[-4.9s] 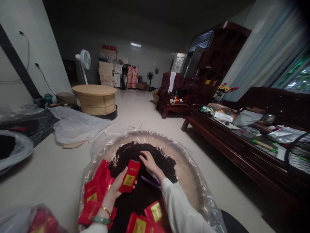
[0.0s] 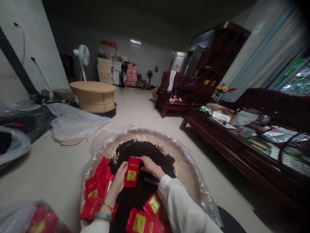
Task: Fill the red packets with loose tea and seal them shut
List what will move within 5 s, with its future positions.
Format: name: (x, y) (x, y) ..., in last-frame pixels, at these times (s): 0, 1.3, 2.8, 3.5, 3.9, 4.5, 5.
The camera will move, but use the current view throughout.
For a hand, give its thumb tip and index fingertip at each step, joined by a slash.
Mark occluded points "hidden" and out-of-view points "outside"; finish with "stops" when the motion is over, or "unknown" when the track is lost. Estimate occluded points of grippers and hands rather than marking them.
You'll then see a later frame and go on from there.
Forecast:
red tea packet with gold label: (132, 172) (135, 167) (137, 177) (138, 176) (138, 177) (139, 183) (141, 190)
purple handheld heat sealer: (152, 181) (152, 181) (154, 166) (156, 168) (156, 167) (154, 168) (160, 167)
left hand: (129, 165)/(130, 165) (139, 175)/(137, 168) (140, 172)/(140, 173) (143, 179)/(142, 173) (144, 179)/(141, 175) (142, 169)/(143, 171) (144, 173)/(142, 165)
right hand: (141, 170)/(137, 164) (136, 156)/(135, 157) (146, 166)/(144, 163) (148, 168)/(145, 167) (147, 166)/(145, 167) (144, 168)/(142, 168) (148, 165)/(146, 165)

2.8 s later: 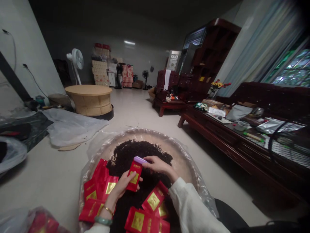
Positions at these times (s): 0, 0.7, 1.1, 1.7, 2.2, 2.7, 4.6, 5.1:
red tea packet with gold label: (134, 176) (135, 176) (136, 177) (137, 182) (140, 189) (143, 185) hidden (155, 215)
purple handheld heat sealer: (146, 164) (147, 165) (147, 164) (146, 166) (152, 165) (158, 172) (152, 193) (152, 193)
red tea packet with gold label: hidden hidden hidden hidden hidden hidden (110, 192) (113, 180)
left hand: (137, 172)/(138, 173) (140, 177)/(139, 173) (141, 178)/(139, 174) (139, 169)/(141, 170) (141, 172)/(140, 164) (138, 169)/(136, 171) (109, 188)/(109, 178) (113, 169)/(113, 171)
right hand: (142, 165)/(141, 163) (144, 167)/(142, 166) (144, 165)/(142, 166) (141, 168)/(140, 168) (145, 164)/(144, 164) (150, 172)/(148, 180) unknown

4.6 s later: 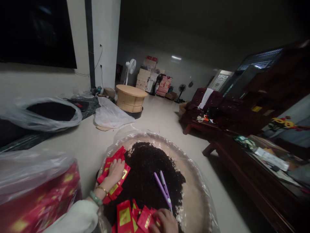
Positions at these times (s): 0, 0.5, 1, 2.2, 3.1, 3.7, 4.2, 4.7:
red tea packet with gold label: (121, 173) (128, 164) (143, 163) (145, 172) (152, 170) (150, 183) (149, 183) (145, 177)
left hand: (122, 170)/(124, 162) (131, 156)/(130, 157) (133, 162)/(133, 153) (136, 175)/(136, 168) (117, 163)/(116, 161) (147, 176)/(150, 176) (144, 185)/(150, 174) (140, 179)/(146, 171)

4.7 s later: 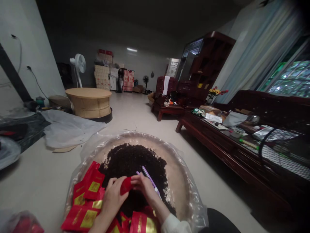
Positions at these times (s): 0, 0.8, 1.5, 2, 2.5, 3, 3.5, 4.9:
purple handheld heat sealer: (151, 181) (151, 181) (151, 181) (151, 181) (151, 181) (151, 181) hidden (144, 173)
red tea packet with gold label: (126, 186) (119, 179) (125, 177) (123, 177) (125, 177) (127, 177) (133, 187) (128, 193)
left hand: (123, 189)/(127, 177) (121, 182)/(117, 173) (126, 180)/(123, 170) (126, 179)/(121, 170) (127, 180)/(123, 170) (130, 181)/(123, 170) (134, 191)/(137, 182) (131, 178)/(131, 180)
right hand: (141, 171)/(131, 179) (132, 193)/(129, 181) (132, 165)/(129, 159) (134, 199)/(131, 187) (132, 167)/(131, 164) (133, 170)/(132, 172) (135, 169)/(136, 170) (144, 176)/(142, 171)

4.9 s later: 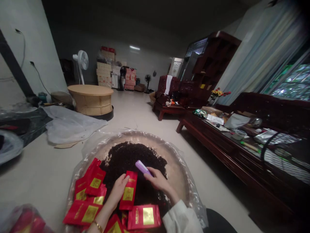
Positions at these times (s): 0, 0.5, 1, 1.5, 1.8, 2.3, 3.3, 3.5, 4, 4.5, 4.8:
purple handheld heat sealer: (146, 172) (141, 179) (139, 180) (138, 180) (138, 181) (150, 173) (147, 177) stops
red tea packet with gold label: (129, 191) (127, 197) (125, 199) (127, 199) (127, 199) (124, 195) outside stops
red tea packet with gold label: hidden hidden hidden hidden hidden hidden hidden hidden hidden (115, 217) (114, 206)
left hand: (132, 176)/(132, 178) (133, 178)/(130, 185) (136, 188)/(134, 186) (137, 188)/(135, 186) (137, 186)/(135, 186) (130, 176)/(128, 181) (131, 230)/(134, 232) (128, 218)/(128, 222) (119, 216)/(124, 212) (110, 210)/(120, 205) (111, 195)/(116, 189)
right hand: (145, 175)/(143, 169) (140, 181)/(137, 182) (138, 184)/(135, 181) (137, 183)/(134, 185) (137, 185)/(134, 186) (149, 175)/(149, 175) (132, 187)/(130, 180) (126, 193)/(125, 186) (124, 195)/(122, 190) (128, 194)/(125, 191) (133, 203)/(131, 208)

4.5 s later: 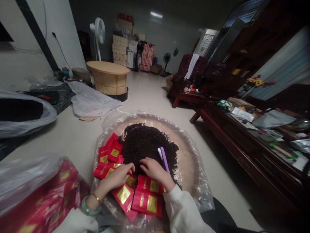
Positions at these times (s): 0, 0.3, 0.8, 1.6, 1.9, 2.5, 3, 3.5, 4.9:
red tea packet with gold label: (130, 181) (131, 173) (131, 164) (144, 159) (144, 160) (141, 157) (133, 153) (133, 152) (143, 147)
left hand: (127, 175)/(135, 173) (128, 164)/(133, 161) (129, 153)/(129, 148) (137, 159)/(138, 159) (134, 157)/(132, 151) (141, 160)/(141, 153) (135, 154)/(131, 149) (136, 153)/(131, 148) (146, 149)/(141, 142)
right hand: (141, 166)/(139, 163) (145, 174)/(143, 177) (141, 168)/(140, 169) (152, 154)/(154, 155) (151, 153)/(151, 158) (145, 151)/(146, 158) (136, 161)/(136, 142) (147, 159)/(145, 153) (146, 143)/(146, 145)

